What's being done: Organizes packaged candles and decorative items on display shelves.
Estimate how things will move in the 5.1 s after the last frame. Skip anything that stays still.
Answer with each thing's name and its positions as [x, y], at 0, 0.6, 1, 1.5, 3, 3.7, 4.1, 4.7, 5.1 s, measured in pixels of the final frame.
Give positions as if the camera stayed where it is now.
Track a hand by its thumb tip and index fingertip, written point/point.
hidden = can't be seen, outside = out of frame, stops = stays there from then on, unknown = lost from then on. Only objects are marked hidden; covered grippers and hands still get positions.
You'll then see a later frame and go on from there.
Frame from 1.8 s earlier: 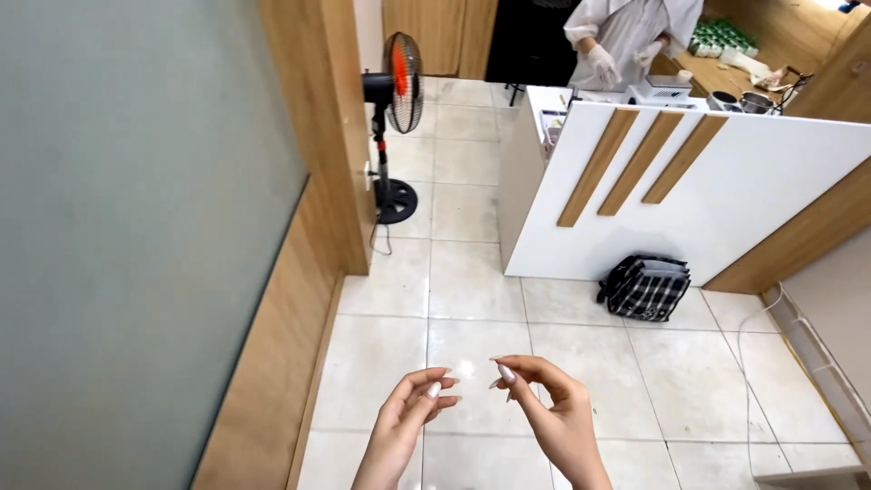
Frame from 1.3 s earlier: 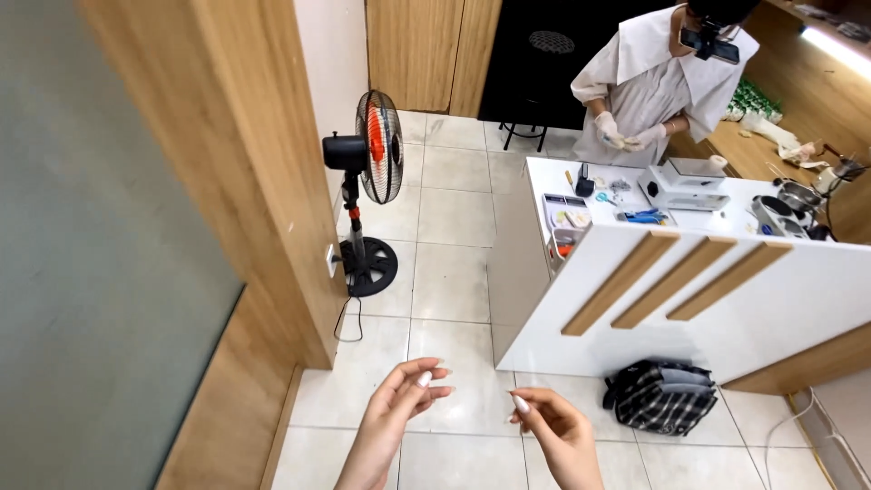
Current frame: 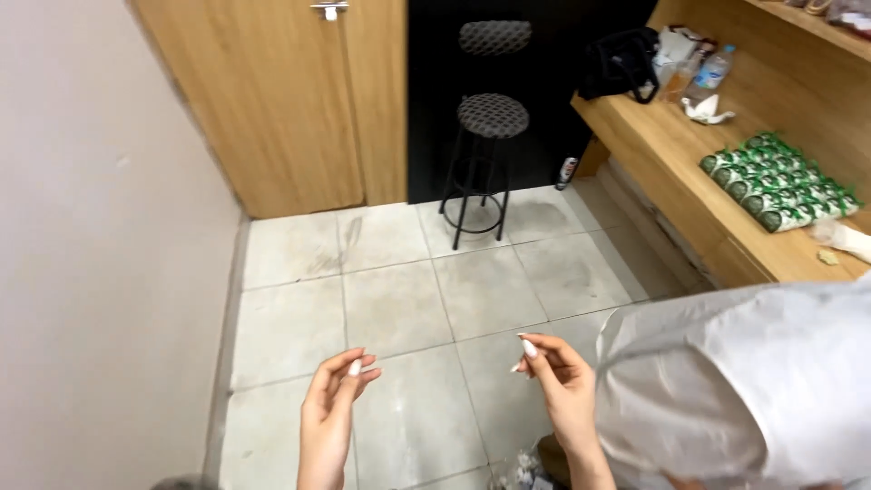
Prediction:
green and white gift box with ribbon: [713, 165] [713, 165] [713, 165] [713, 165] [686, 207] [633, 165] [624, 165] [511, 125] [478, 119]
left hand: [355, 367]/[362, 348] [468, 118]/[473, 123] [569, 52]/[570, 59] [665, 46]/[665, 55] [700, 165]/[707, 163] [669, 116]/[675, 116] [657, 112]/[662, 113] [539, 90]/[537, 91] [500, 86]/[496, 88]
right hand: [532, 351]/[525, 336] [581, 151]/[580, 149] [651, 83]/[650, 84] [723, 72]/[721, 76] [703, 164]/[708, 163] [665, 117]/[670, 119] [650, 108]/[656, 107] [527, 81]/[527, 82] [494, 79]/[489, 80]

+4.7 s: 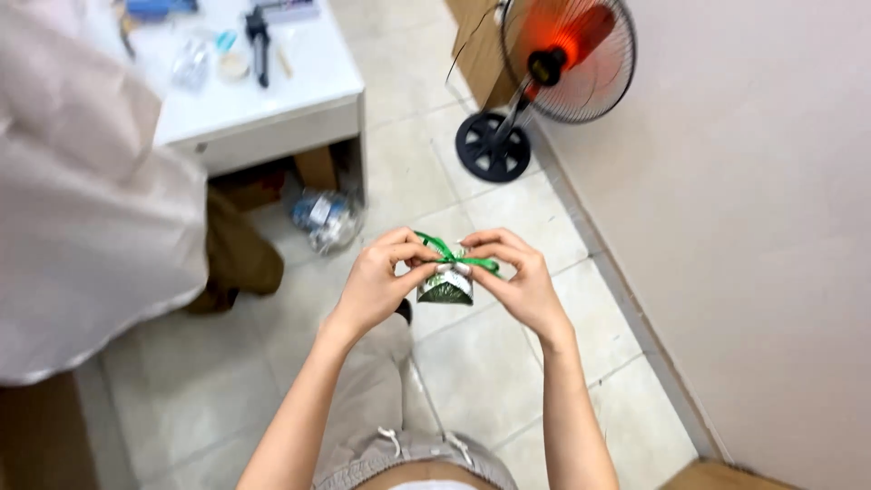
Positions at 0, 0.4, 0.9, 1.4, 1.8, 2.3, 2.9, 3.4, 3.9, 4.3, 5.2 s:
green and white gift box with ribbon: [445, 278] [503, 231] [493, 68] outside outside outside outside outside outside outside outside
left hand: [437, 267]/[440, 258] [507, 214]/[510, 208] [495, 45]/[495, 35] outside outside outside outside outside outside outside outside
right hand: [469, 269]/[468, 257] [526, 220]/[532, 212] [512, 50]/[510, 45] outside outside outside outside outside outside outside outside

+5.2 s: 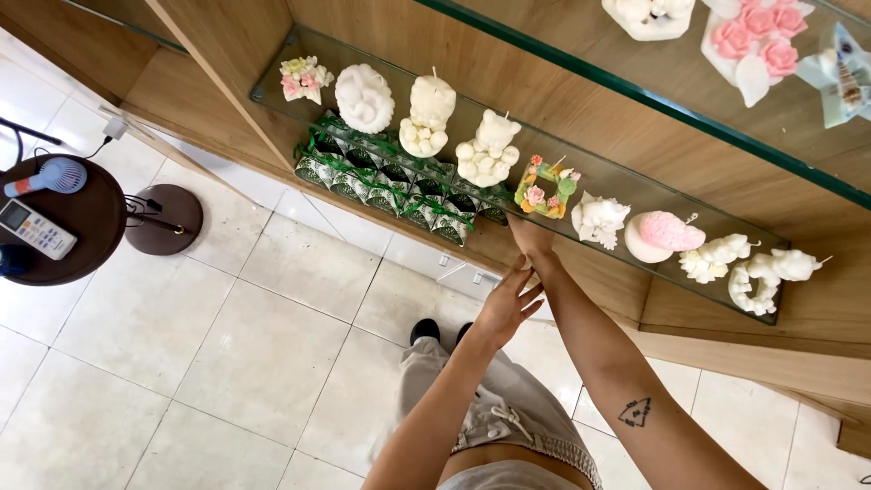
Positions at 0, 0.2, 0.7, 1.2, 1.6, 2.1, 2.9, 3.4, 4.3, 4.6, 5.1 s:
left hand: [524, 272]/[522, 256] [524, 275]/[521, 261] [579, 341]/[593, 344] outside outside outside outside outside outside outside unknown
right hand: [503, 205]/[522, 198] [501, 213]/[524, 207] [599, 315]/[598, 308] outside outside outside outside outside outside unknown

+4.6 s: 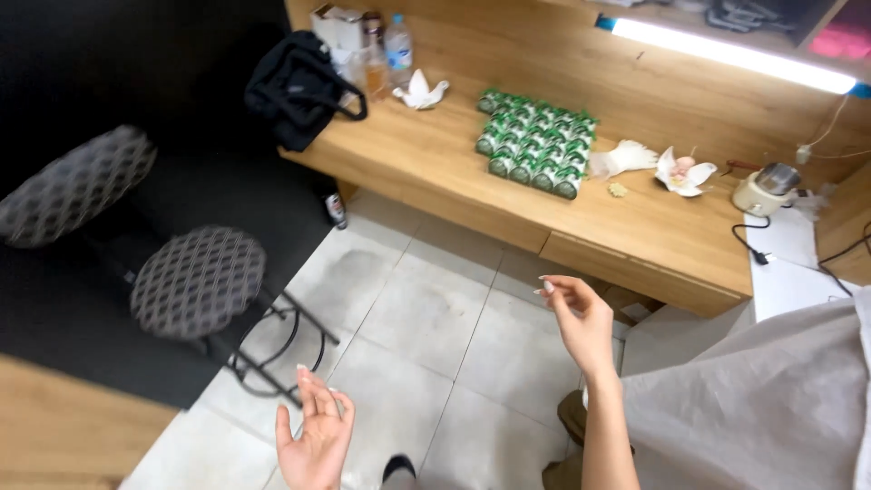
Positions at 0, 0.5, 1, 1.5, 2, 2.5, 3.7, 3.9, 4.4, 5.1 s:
green and white gift box with ribbon: [490, 101] [490, 101] [490, 101] [490, 101] [595, 216] [543, 152] outside outside hidden hidden
left hand: [278, 407]/[297, 375] [386, 214]/[405, 200] [403, 209]/[424, 203] [485, 195]/[507, 192] [498, 190]/[520, 197] [514, 238]/[525, 246] outside outside unknown
right hand: [548, 294]/[542, 285] [535, 216]/[532, 212] [530, 233]/[526, 230] [591, 252]/[603, 247] [590, 262]/[600, 266] [559, 223]/[568, 235] outside outside unknown

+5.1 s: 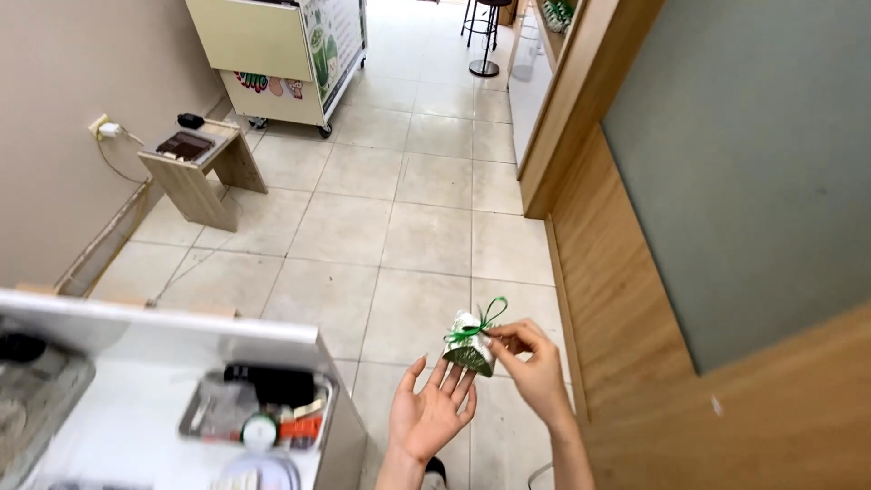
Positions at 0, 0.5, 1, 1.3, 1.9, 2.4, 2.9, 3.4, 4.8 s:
green and white gift box with ribbon: [470, 346] [463, 126] [457, 32] [450, 8] outside outside outside outside outside
left hand: [422, 360]/[447, 351] [432, 158]/[449, 152] [429, 60]/[444, 56] [430, 31]/[442, 34] outside outside outside outside outside
right hand: [492, 340]/[490, 333] [477, 135]/[478, 133] [469, 45]/[469, 44] [461, 23]/[461, 23] outside outside outside/[539, 0] outside outside

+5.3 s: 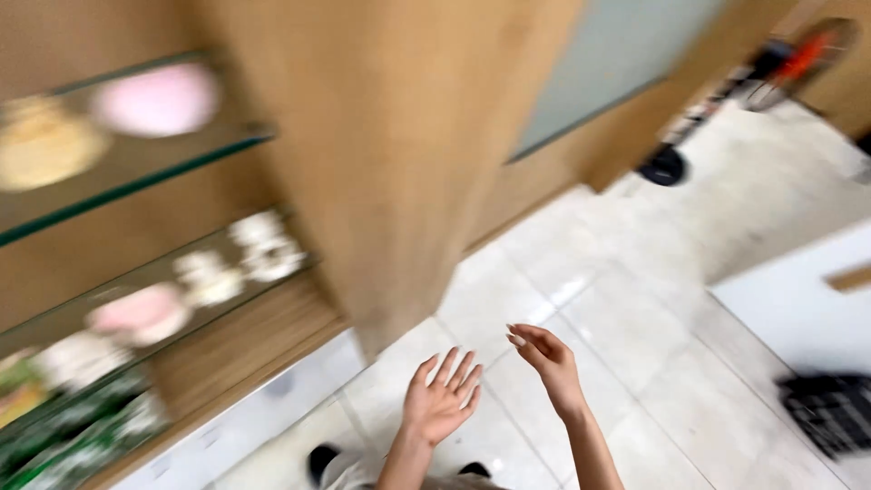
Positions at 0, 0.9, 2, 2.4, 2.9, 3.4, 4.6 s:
left hand: [436, 359]/[456, 347] [651, 145]/[664, 140] outside outside outside outside outside
right hand: [518, 343]/[512, 327] outside outside outside outside outside outside

